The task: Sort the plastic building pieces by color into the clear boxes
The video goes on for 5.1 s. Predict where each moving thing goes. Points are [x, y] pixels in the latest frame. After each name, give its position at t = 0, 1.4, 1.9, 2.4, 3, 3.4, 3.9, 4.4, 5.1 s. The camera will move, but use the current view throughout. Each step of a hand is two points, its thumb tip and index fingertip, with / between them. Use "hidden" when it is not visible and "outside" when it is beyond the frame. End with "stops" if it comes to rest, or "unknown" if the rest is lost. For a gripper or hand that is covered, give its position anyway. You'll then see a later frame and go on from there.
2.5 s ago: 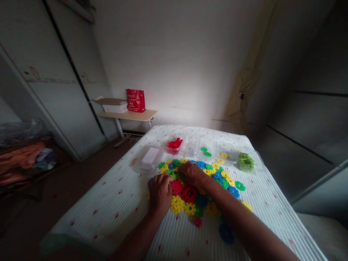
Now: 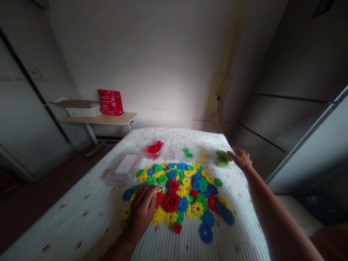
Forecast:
light green gear piece: hidden [176, 190] [220, 153] hidden hidden hidden hidden hidden hidden
small light green piece: hidden hidden hidden hidden hidden [151, 200] [147, 198] [143, 183] [138, 187]
left hand: [154, 194]/[161, 187] [169, 189]/[167, 182] [164, 190]/[166, 183] [131, 194]/[136, 190] [141, 211]/[143, 194] [152, 206]/[154, 193] [151, 198]/[152, 194] [150, 179]/[149, 177] [145, 182]/[141, 182]
right hand: [230, 151]/[233, 148] [178, 199]/[176, 180] [215, 157]/[218, 150] [218, 151]/[220, 146] [208, 230]/[200, 201] [206, 218]/[200, 198] [207, 210]/[205, 195] [202, 196]/[196, 187] [169, 175]/[167, 176]

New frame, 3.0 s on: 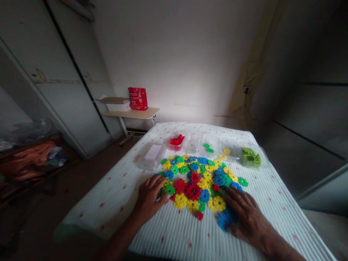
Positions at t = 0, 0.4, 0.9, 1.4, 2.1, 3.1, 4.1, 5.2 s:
light green gear piece: hidden hidden hidden hidden hidden [198, 171] [182, 168] [258, 143]
small light green piece: hidden [174, 186] [171, 183] [168, 169] [164, 173] [166, 173] hidden hidden
left hand: [166, 194]/[167, 179] [175, 191]/[177, 180] [175, 183]/[176, 180] [174, 167]/[173, 165] [169, 169]/[167, 169] [172, 170]/[169, 169] [177, 174]/[174, 167] [177, 172]/[173, 165]
right hand: [230, 224]/[223, 195] [228, 213]/[222, 193] [230, 206]/[227, 191] [225, 191]/[219, 181] [190, 167]/[189, 167] [203, 167]/[198, 162] [186, 176]/[183, 163] [259, 145]/[259, 145]

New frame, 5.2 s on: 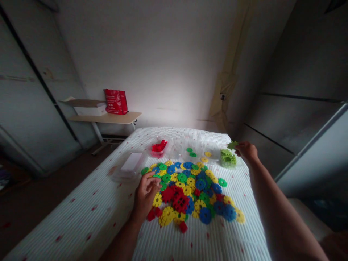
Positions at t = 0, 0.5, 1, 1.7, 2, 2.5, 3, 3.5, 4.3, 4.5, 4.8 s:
small light green piece: hidden hidden hidden hidden [152, 187] [147, 186] [169, 181] [186, 175] hidden hidden hidden
left hand: [159, 181]/[154, 175] [156, 182]/[155, 176] [146, 185]/[150, 183] [155, 193]/[161, 176] [153, 188]/[158, 175] [153, 183]/[150, 172] [157, 186]/[154, 173] [160, 186]/[161, 176] [158, 185]/[159, 177] [154, 183]/[156, 177] [150, 182]/[154, 181]
right hand: [234, 147]/[234, 146] [241, 150]/[240, 151] [245, 171]/[243, 172] [236, 172]/[234, 173] [234, 173]/[232, 173] [208, 176]/[205, 176] [173, 185]/[167, 184] [190, 174]/[186, 174] [241, 152]/[240, 153] [241, 156]/[239, 157] [228, 187]/[227, 184]

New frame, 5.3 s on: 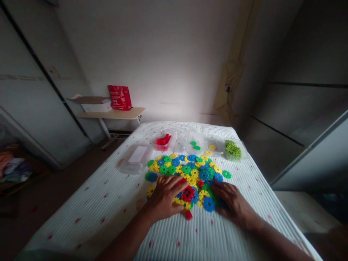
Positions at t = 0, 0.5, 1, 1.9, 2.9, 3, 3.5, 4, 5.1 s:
left hand: [181, 203]/[188, 185] [169, 189]/[176, 188] [172, 191]/[177, 187] [172, 184]/[174, 174] [171, 188]/[173, 177] [171, 187]/[171, 176] [177, 186]/[175, 178] [174, 186]/[176, 178] [174, 167]/[176, 167]
right hand: [217, 206]/[211, 189] [195, 190]/[188, 184] [205, 175]/[201, 174] [218, 166]/[215, 166] [217, 167]/[214, 167] [216, 168]/[214, 167] [217, 168]/[214, 167] [228, 161]/[224, 162] [223, 166]/[221, 166]

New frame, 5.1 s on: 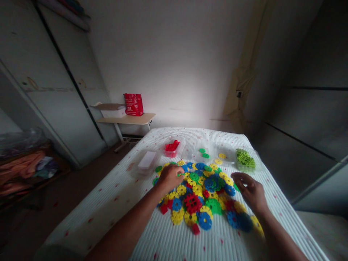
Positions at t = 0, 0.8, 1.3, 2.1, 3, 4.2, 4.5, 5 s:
flat red toothed piece: hidden [187, 180] [181, 165] [171, 143] hidden hidden hidden hidden
left hand: [182, 175]/[183, 174] [189, 182]/[191, 183] [207, 195]/[204, 194] [183, 163]/[183, 161] [203, 186]/[206, 186] [215, 185]/[214, 186] stops
right hand: [235, 178]/[232, 178] [233, 178]/[230, 179] [234, 176]/[230, 177] [233, 178]/[230, 179] [226, 190]/[217, 182] [234, 184]/[233, 186] [237, 201]/[235, 201] [237, 206]/[230, 203]

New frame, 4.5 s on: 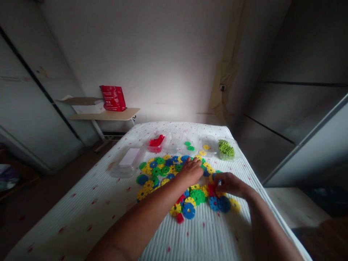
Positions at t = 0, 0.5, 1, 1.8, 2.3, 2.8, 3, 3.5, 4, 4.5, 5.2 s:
red square grid piece: [213, 190] [213, 190] [212, 187] [202, 174] [177, 156] [156, 140] hidden hidden hidden hidden hidden
small red block: hidden hidden hidden [209, 169] [207, 168] [203, 171] [199, 171] [192, 178] [153, 143] hidden hidden
small red block: [154, 201] [154, 201] [154, 201] [154, 201] [154, 201] [154, 201] [154, 201] [154, 201] [154, 201] [153, 202] [151, 186]
small red block: [148, 205] [148, 205] [148, 205] [148, 205] [148, 205] [148, 205] [148, 205] [148, 205] [148, 205] [147, 204] [146, 187]
left hand: [198, 173]/[198, 177] [199, 174]/[198, 176] [201, 173]/[199, 174] [192, 170]/[197, 171] unknown
right hand: [217, 188]/[216, 188] [218, 192]/[212, 191] [215, 186]/[213, 186] [206, 171]/[209, 173] [204, 172]/[205, 173] [201, 174]/[202, 176] [199, 176]/[201, 173] [192, 183]/[193, 176] [196, 180]/[196, 178] [194, 181]/[195, 181] [195, 181]/[194, 182]

